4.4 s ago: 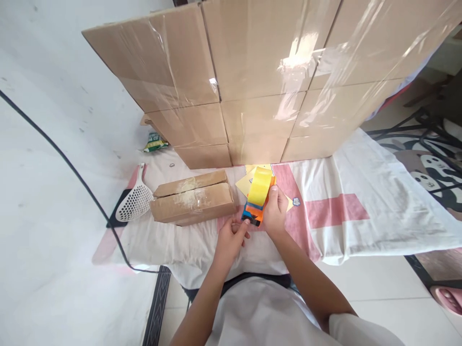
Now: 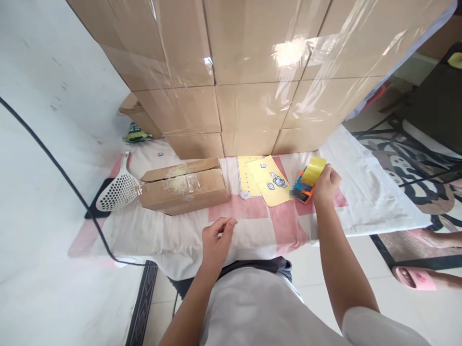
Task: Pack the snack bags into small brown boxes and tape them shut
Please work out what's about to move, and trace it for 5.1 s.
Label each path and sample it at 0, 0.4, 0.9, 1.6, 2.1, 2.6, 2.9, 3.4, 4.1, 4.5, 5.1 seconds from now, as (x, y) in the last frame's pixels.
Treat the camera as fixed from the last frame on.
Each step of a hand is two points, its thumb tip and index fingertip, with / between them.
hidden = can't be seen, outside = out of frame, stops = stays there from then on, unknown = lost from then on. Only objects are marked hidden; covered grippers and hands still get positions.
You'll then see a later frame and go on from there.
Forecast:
strip of clear tape: hidden (234, 220) (195, 208) (185, 169) stops
small white and blue sticker: (245, 195) (245, 195) (245, 195) (245, 195) (245, 195) (245, 195) (245, 195) (248, 192) (253, 186) (254, 175) (254, 174)
round blue cartoon sticker: hidden hidden hidden hidden hidden hidden hidden hidden (257, 186) (258, 174) (256, 176)
left hand: (233, 220)/(235, 228) (224, 220)/(229, 223) (201, 218)/(211, 209) (197, 194)/(197, 181) (198, 197)/(199, 182) (217, 193)/(215, 176) (207, 206)/(211, 199) (252, 195)/(249, 188) (250, 185)/(255, 187) (250, 179)/(258, 174) (253, 180)/(255, 174)
right hand: (332, 164)/(323, 177) (241, 217)/(238, 210) (199, 194)/(210, 201) (191, 161)/(201, 163) (208, 137)/(212, 117) (279, 160)/(277, 160) (273, 171)/(274, 165) (270, 178)/(273, 171) (261, 170)/(260, 179) (262, 176)/(263, 178) (256, 179)/(260, 177)

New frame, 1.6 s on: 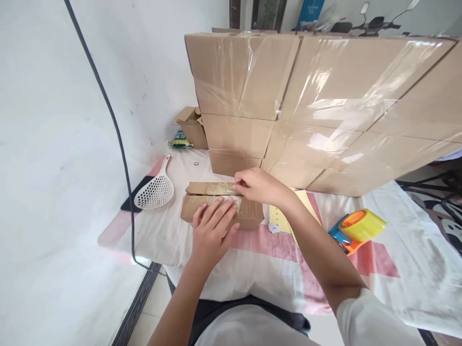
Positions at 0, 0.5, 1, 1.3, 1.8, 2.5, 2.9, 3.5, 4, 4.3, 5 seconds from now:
small white and blue sticker: (274, 228) (274, 228) (274, 228) (274, 228) (278, 226) (286, 223) (288, 211) (289, 210) (288, 209) (290, 211) (290, 213)
round blue cartoon sticker: hidden hidden hidden hidden hidden (291, 224) (294, 212) stops
left hand: (235, 222)/(239, 208) (232, 223)/(238, 208) (251, 223)/(254, 205) (240, 235)/(248, 231) (280, 231)/(277, 221) (284, 221)/(289, 225) (283, 214)/(294, 211) (286, 216)/(289, 210) (284, 211)/(283, 209) (286, 213)/(289, 213) (286, 217)/(290, 216)
right hand: (236, 186)/(245, 191) (255, 165)/(262, 148) (317, 201)/(312, 198) (306, 210)/(307, 203) (302, 216)/(306, 209) (297, 208)/(294, 216) (298, 215)/(299, 218) (292, 217)/(296, 216) (294, 214)/(294, 204) (292, 214)/(292, 203) (294, 216)/(290, 204)

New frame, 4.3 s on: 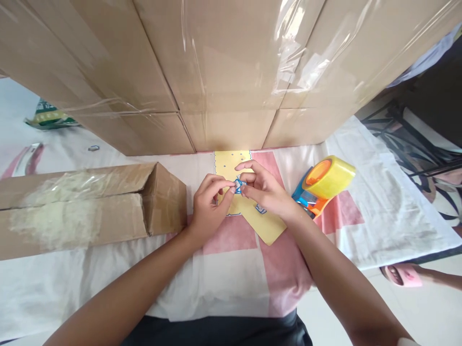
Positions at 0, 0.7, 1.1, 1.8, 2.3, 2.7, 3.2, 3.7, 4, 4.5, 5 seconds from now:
small white and blue sticker: (236, 185) (236, 189) (236, 191) (233, 190) (232, 188) (232, 185) (222, 178) (225, 181) (226, 182) (247, 197) (240, 206)
round blue cartoon sticker: (240, 185) (240, 188) (241, 190) (237, 191) (235, 189) (237, 189) (239, 188) (244, 192) (249, 193) hidden hidden
left hand: (233, 189)/(237, 188) (234, 195)/(237, 193) (233, 198)/(233, 202) (226, 190)/(228, 198) (227, 190)/(228, 193) (226, 188)/(226, 192) (216, 180)/(219, 188) (220, 184)/(223, 191) (222, 187)/(224, 192) (237, 199)/(239, 202) (224, 211)/(236, 212)
right hand: (238, 189)/(238, 173) (242, 191)/(233, 175) (239, 193)/(234, 179) (241, 191)/(238, 179) (234, 190)/(236, 185) (238, 187)/(239, 179) (242, 188)/(237, 182) (248, 188)/(245, 182) (251, 189)/(260, 181) (245, 191)/(257, 199) (241, 203)/(244, 206)

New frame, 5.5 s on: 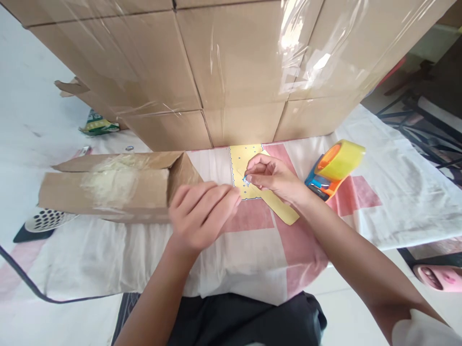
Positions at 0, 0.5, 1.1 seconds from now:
small brown cardboard box: (115, 186) (105, 203) (112, 196)
small white and blue sticker: (246, 180) (182, 214) (150, 229)
left hand: (226, 204)/(236, 206) (90, 264)/(66, 228) (128, 243)/(85, 236)
right hand: (244, 180)/(250, 171) (177, 218)/(190, 203) (149, 228)/(164, 213)

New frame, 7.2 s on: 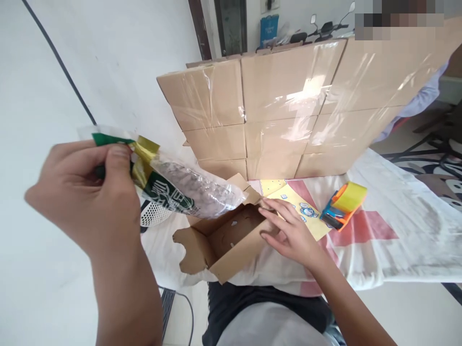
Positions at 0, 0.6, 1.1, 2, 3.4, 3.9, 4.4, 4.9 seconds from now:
orange and blue tape dispenser with yellow roll: (344, 205) (344, 205) (344, 205) (344, 205) (344, 205) (340, 205) (299, 195) (298, 198)
small brown cardboard box: (224, 234) (221, 215) (219, 216) (223, 215) (224, 206) stops
green and clear snack bag: (173, 183) (223, 205) (228, 213) (224, 212) hidden hidden hidden hidden
left hand: (126, 153)/(129, 148) (201, 192)/(202, 193) (210, 218)/(211, 224) (218, 248)/(200, 214) (229, 221)/(224, 206) (228, 218)/(222, 200) (282, 230)/(278, 225) (289, 228)/(279, 226)
right hand: (266, 233)/(259, 213) (258, 220)/(272, 192) (256, 222)/(266, 198) (247, 193)/(247, 176) (359, 214)/(357, 210) (356, 187)/(343, 198) (319, 178)/(310, 193) (318, 183)/(306, 195)

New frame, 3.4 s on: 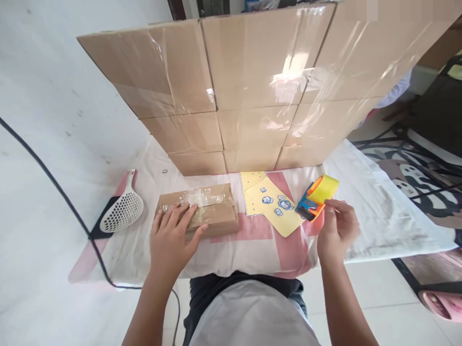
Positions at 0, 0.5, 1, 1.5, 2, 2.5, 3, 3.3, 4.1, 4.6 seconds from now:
orange and blue tape dispenser with yellow roll: (317, 197) (314, 199) (275, 192) (274, 195) (271, 198) (271, 199) (271, 199) (272, 199) stops
left hand: (202, 224)/(196, 207) (201, 220)/(193, 202) (257, 230)/(254, 223) (265, 224)/(256, 222) (264, 224)/(258, 213) (266, 221)/(268, 215) (263, 222)/(270, 221) (264, 227)/(276, 223) (266, 218)/(259, 233) (269, 222)/(263, 240)
right hand: (330, 211)/(328, 206) (330, 182)/(317, 191) (295, 176)/(286, 190) (294, 179)/(283, 191) (289, 179)/(282, 193) (288, 179)/(285, 194) (289, 179)/(283, 194) (288, 178)/(284, 194) (292, 183)/(283, 193) (297, 180)/(292, 195)

